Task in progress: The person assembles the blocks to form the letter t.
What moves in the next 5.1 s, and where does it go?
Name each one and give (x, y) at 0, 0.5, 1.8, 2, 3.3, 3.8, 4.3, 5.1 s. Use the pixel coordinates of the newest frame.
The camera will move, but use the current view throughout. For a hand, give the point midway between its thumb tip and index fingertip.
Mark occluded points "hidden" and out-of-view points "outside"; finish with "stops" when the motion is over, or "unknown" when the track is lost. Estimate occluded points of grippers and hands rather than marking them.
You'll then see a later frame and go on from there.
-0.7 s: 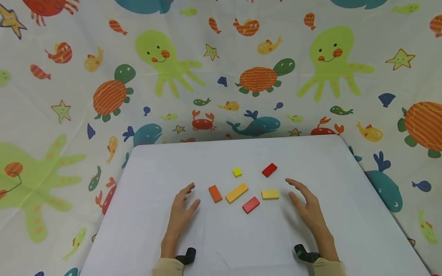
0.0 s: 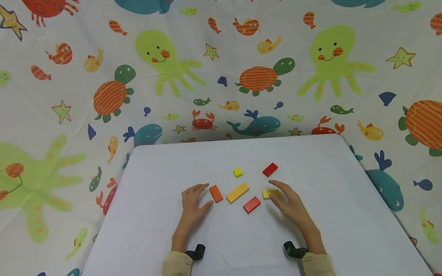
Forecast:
long yellow block: (238, 192) (238, 192) (239, 191) (239, 191) (243, 191) (249, 189) (253, 187) (254, 186)
dark red block: (270, 169) (270, 169) (269, 172) (267, 172) (260, 176) (257, 173) (258, 172) (255, 170)
left hand: (206, 195) (223, 196) (237, 191) (238, 191) (240, 189) (245, 187) (250, 185) (250, 184)
right hand: (266, 191) (265, 187) (267, 172) (267, 173) (259, 178) (256, 176) (256, 175) (249, 179)

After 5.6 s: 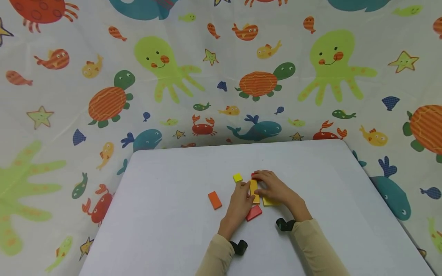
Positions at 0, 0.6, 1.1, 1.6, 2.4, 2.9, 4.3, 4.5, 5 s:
orange block: (215, 200) (215, 200) (215, 200) (216, 201) (226, 194) (230, 189) (235, 184) stops
left hand: (249, 190) (233, 202) (212, 204) (213, 203) (225, 196) (228, 191) (233, 185) stops

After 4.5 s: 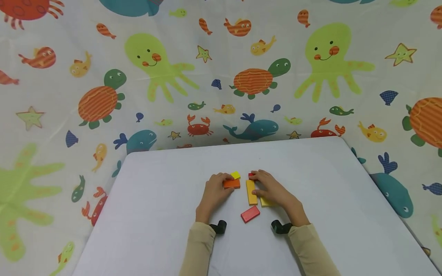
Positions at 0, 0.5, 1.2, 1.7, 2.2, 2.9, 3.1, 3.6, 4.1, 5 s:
orange block: (232, 184) (233, 183) (233, 183) (235, 181) stops
left hand: (230, 184) (230, 184) (229, 183) (229, 182) (231, 181) (231, 180) (231, 180) (231, 179) (238, 182) (234, 174)

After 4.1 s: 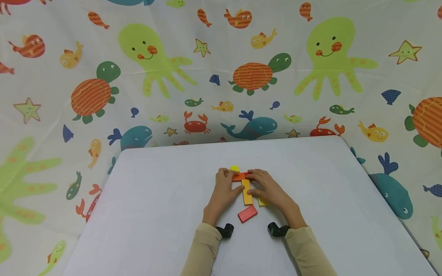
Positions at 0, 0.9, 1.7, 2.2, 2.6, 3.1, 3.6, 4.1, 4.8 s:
small yellow square block: (235, 169) (234, 169) (226, 171) (221, 175) stops
left hand: (238, 181) (233, 173) (224, 174) (220, 176) (220, 176) (229, 192) (243, 215) (243, 217) (240, 213)

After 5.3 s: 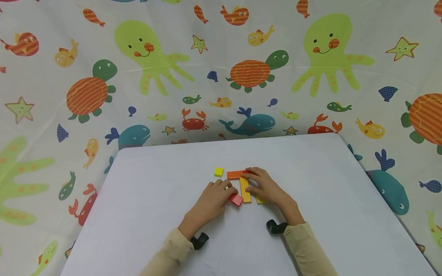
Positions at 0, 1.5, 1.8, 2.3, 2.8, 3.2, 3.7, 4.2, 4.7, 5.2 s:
pinkish-red block: (235, 199) (232, 159) (234, 160) (240, 162) stops
left hand: (229, 199) (227, 159) (232, 160) (238, 162) (240, 165) (241, 165) (239, 162) (234, 166) (237, 173) (237, 175)

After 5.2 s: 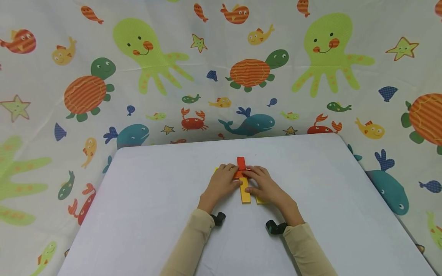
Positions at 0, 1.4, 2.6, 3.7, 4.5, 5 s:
left hand: (237, 175) (237, 175) (237, 176) (237, 175) (237, 174) (221, 172)

